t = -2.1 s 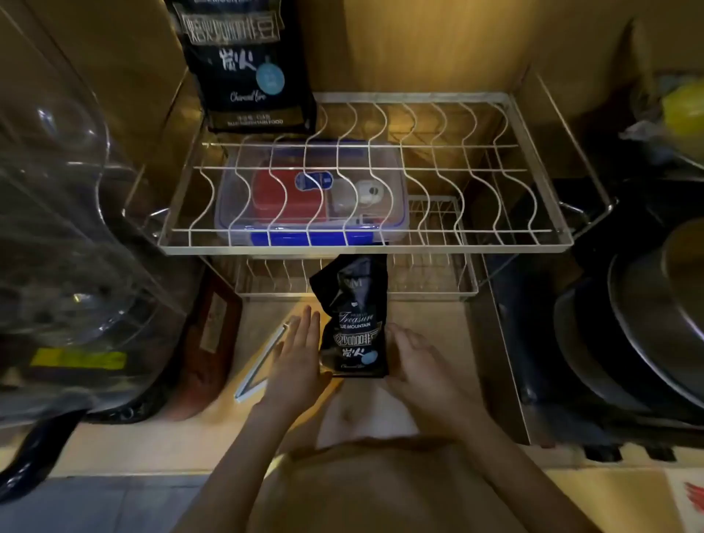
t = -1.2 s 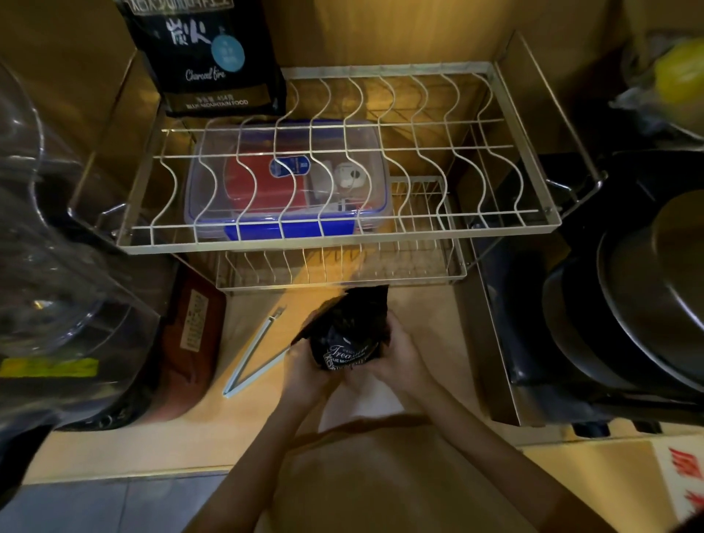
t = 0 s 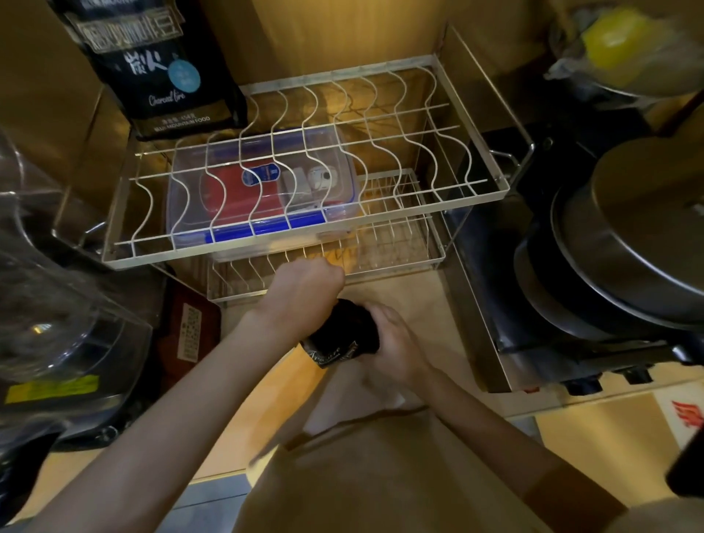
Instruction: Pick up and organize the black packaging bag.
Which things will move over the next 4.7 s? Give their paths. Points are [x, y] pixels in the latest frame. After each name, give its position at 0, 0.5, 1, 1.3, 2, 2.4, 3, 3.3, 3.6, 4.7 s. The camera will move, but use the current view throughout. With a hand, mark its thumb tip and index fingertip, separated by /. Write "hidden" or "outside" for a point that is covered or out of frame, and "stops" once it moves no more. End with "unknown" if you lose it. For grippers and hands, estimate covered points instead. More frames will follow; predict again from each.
black coffee bean bag: [341, 330] [340, 331] [347, 329] [347, 327] [350, 334] [348, 330] [346, 323] [346, 328] [352, 339] [375, 319]
left hand: [336, 288]/[330, 284] [335, 293]/[325, 294] [336, 306]/[326, 302] [341, 305]/[327, 303] [344, 307]/[334, 306] [367, 289]/[371, 289] [327, 343]/[316, 304] [319, 316]/[328, 301] [338, 312]/[338, 311] [370, 367]/[343, 315]
right hand: [351, 351]/[359, 301] [353, 354]/[354, 311] [382, 345]/[377, 314] [382, 339]/[380, 336] [384, 336]/[386, 343] [360, 342]/[352, 281] [358, 319]/[355, 300] [336, 306]/[321, 281] [327, 305]/[325, 299] [387, 285]/[375, 278]

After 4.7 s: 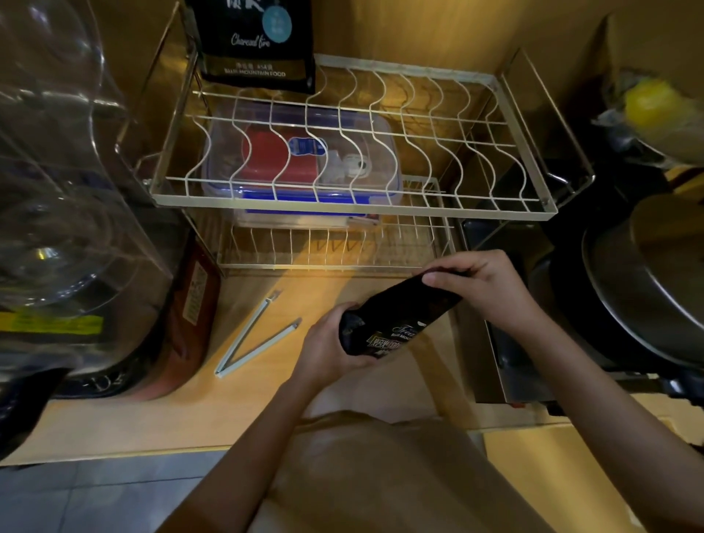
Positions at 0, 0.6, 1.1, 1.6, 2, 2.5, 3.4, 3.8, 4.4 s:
black coffee bean bag: [398, 312] [400, 327] [403, 321] [421, 303] [418, 308] [404, 325] [410, 320] [405, 321] [397, 323]
left hand: [379, 360]/[358, 304] [384, 359]/[366, 306] [383, 356]/[364, 307] [390, 353]/[371, 310] [392, 357]/[372, 313] [394, 358]/[372, 309] [389, 357]/[372, 303] [388, 346]/[373, 303] [384, 335]/[376, 298]
right hand: [427, 280]/[416, 271] [376, 296]/[373, 300] [379, 294]/[374, 289] [425, 359]/[412, 352] [401, 323]/[392, 325] [394, 306]/[389, 293] [436, 297]/[421, 286] [424, 290]/[414, 283] [395, 290]/[386, 288]

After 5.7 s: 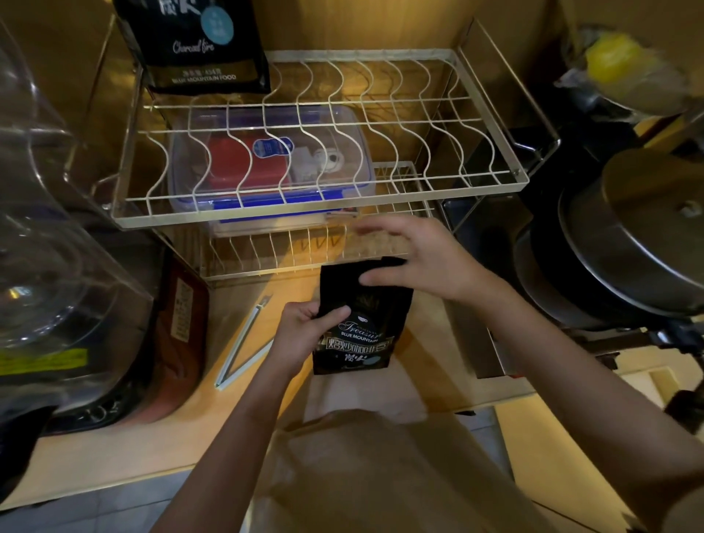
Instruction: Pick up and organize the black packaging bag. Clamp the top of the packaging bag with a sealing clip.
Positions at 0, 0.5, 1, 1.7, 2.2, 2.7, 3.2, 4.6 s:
black coffee bean bag: [361, 315] [358, 317] [346, 319] [341, 315] [348, 310] [349, 301] [354, 312] [352, 328]
left hand: [345, 312]/[349, 312] [351, 312]/[351, 300] [331, 317]/[333, 297] [325, 311]/[332, 291] [337, 295]/[340, 292] [320, 287]/[329, 287] [324, 287]/[325, 273] [327, 301]/[331, 306]
right hand: [362, 277]/[350, 224] [375, 331]/[370, 298] [370, 364]/[364, 287] [365, 345]/[359, 292] [369, 312]/[367, 301] [377, 294]/[367, 283] [386, 290]/[374, 269] [373, 304]/[368, 290]

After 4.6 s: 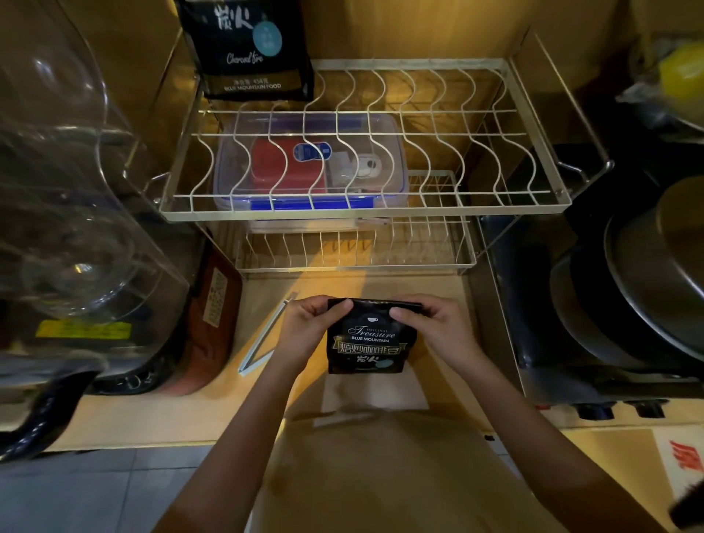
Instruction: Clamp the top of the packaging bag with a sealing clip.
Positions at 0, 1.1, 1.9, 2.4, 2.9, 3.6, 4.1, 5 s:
black coffee bean bag: [370, 334] [370, 338] [372, 344] [372, 343] [372, 344] [371, 348] stops
light blue sealing clip: [264, 341] [295, 316] [361, 321] [376, 317] [375, 319] [389, 317] [397, 314] [396, 314]
left hand: [348, 305]/[352, 310] [277, 343]/[276, 331] [329, 319]/[335, 294] [345, 313]/[359, 293] [347, 315]/[364, 295] [354, 322]/[362, 298] [390, 316]/[390, 307] [388, 311]/[392, 299]
right hand: [393, 313]/[389, 299] [391, 310]/[389, 301] [395, 311]/[388, 305] [406, 298]/[389, 300] [404, 296]/[386, 295] [405, 327]/[403, 304] [409, 321]/[404, 302] [412, 315]/[412, 301]

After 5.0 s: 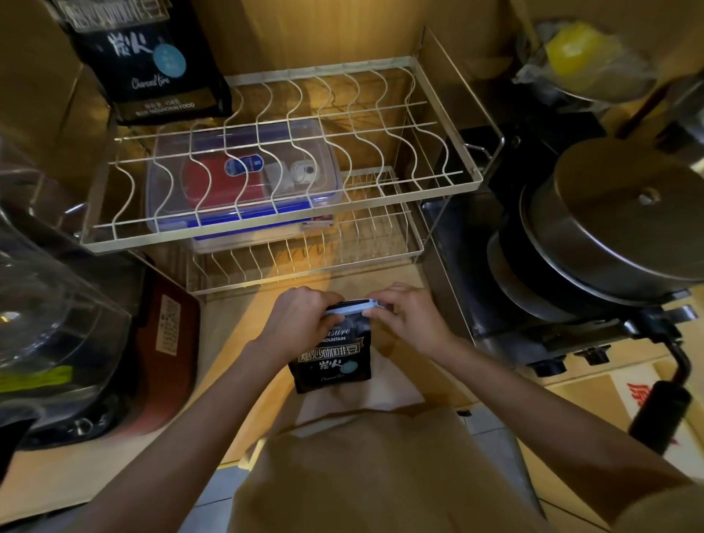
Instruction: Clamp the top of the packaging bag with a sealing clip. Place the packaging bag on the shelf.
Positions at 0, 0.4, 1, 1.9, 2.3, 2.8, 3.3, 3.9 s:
black coffee bean bag: [333, 351] [331, 352] [329, 346] [293, 109] outside outside outside outside
light blue sealing clip: [345, 309] [347, 311] [330, 314] outside outside outside outside outside
left hand: [342, 308]/[345, 296] [343, 316]/[346, 296] [322, 392]/[306, 338] [253, 198]/[248, 130] outside [257, 20]/outside [271, 55]/outside [302, 71]/outside
right hand: [365, 307]/[365, 294] [362, 334]/[372, 274] [351, 377]/[347, 334] [343, 166]/[324, 86] outside [308, 18]/outside [297, 37]/outside [286, 31]/outside

